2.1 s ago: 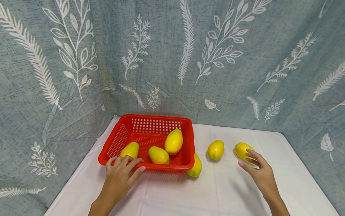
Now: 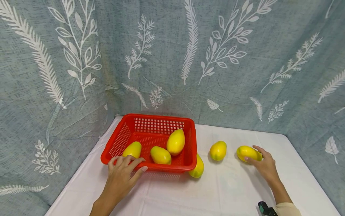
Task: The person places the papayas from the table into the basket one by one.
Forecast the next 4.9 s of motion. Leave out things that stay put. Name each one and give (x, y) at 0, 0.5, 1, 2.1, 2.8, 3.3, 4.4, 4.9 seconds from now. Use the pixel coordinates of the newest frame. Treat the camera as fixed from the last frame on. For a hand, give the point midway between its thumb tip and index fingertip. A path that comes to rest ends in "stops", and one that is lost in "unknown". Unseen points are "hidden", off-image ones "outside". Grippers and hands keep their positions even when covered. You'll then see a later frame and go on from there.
yellow papaya: (250, 154) (245, 153) (244, 153) (242, 149) (228, 145) (213, 145) (182, 148) (174, 157)
right hand: (240, 150) (236, 151) (235, 152) (233, 147) (219, 142) (204, 143) (173, 147) (174, 146)

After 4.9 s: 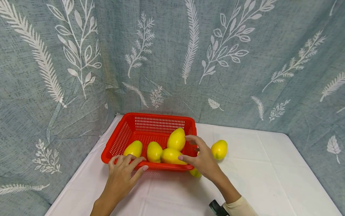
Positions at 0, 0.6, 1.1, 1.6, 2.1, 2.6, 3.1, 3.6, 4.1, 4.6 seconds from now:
right hand: (174, 145) (182, 144) (194, 144) (206, 147) (216, 150) (218, 149) (213, 148) (208, 145) stops

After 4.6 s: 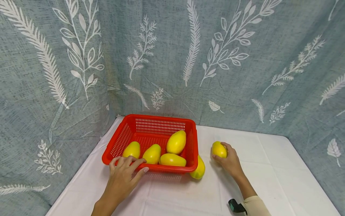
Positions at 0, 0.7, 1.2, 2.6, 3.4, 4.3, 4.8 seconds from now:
yellow papaya: (219, 151) (217, 146) (210, 143) (178, 144) (156, 138) stops
right hand: (210, 148) (207, 143) (200, 141) (169, 143) (165, 142) (176, 143) (188, 145)

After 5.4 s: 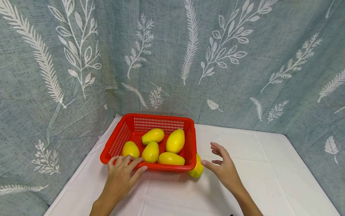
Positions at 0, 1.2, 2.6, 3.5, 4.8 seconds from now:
yellow papaya: (196, 167) (196, 167) (198, 164) (209, 156) (190, 147)
right hand: (198, 150) (190, 158) (187, 160) (199, 152) (180, 144)

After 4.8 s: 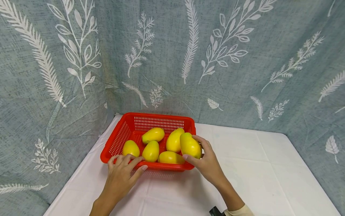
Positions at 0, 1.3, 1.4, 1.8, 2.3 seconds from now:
yellow papaya: (190, 146) (158, 141) (161, 142) stops
right hand: (181, 143) (163, 142) (164, 142) (170, 143) (195, 145)

